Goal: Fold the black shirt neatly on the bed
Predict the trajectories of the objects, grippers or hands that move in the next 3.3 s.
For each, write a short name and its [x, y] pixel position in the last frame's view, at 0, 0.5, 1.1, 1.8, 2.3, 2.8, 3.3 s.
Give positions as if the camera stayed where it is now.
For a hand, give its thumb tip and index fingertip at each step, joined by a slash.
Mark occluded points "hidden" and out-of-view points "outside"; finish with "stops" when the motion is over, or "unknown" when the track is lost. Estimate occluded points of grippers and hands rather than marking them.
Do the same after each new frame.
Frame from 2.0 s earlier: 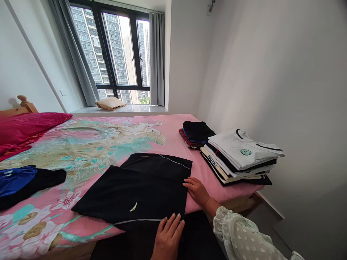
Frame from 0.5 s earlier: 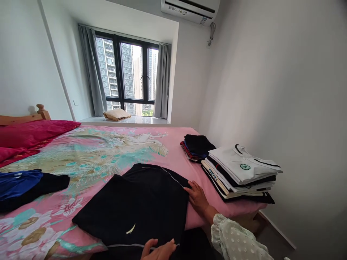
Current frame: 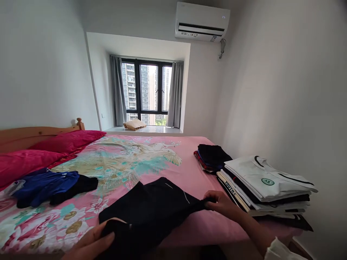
black garment with thin white piping: [149, 214] [150, 222] [138, 225] [139, 228] [144, 229] [146, 232] [165, 242]
right hand: [205, 203]/[205, 202] [184, 199]/[184, 202] [160, 234]/[161, 224] [168, 231]/[157, 241] [174, 246]/[173, 238] [186, 232]/[177, 224] [194, 243]/[176, 233]

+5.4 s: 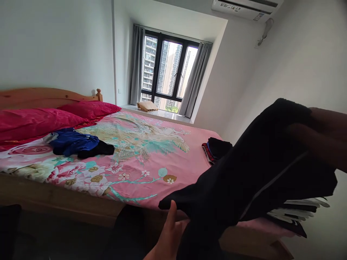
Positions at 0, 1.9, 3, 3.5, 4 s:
black garment with thin white piping: [249, 177] [181, 138] [166, 174] [170, 179] [171, 178]
left hand: [177, 198]/[200, 203] [160, 130]/[157, 133] [151, 193]/[150, 196] [156, 200]/[156, 201] [165, 182]/[168, 177]

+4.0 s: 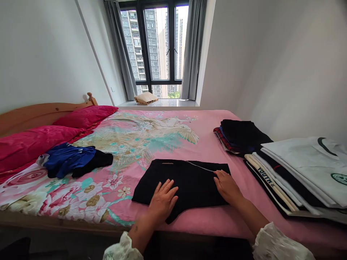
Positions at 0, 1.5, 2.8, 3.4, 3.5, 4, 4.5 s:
left hand: [172, 196]/[175, 187] [157, 177]/[154, 166] [154, 160]/[152, 156] [174, 180]/[175, 169] [161, 175]/[160, 165] [190, 185]/[192, 177] [166, 188]/[162, 175]
right hand: [216, 178]/[214, 173] [213, 171]/[213, 165] [212, 170]/[216, 163] stops

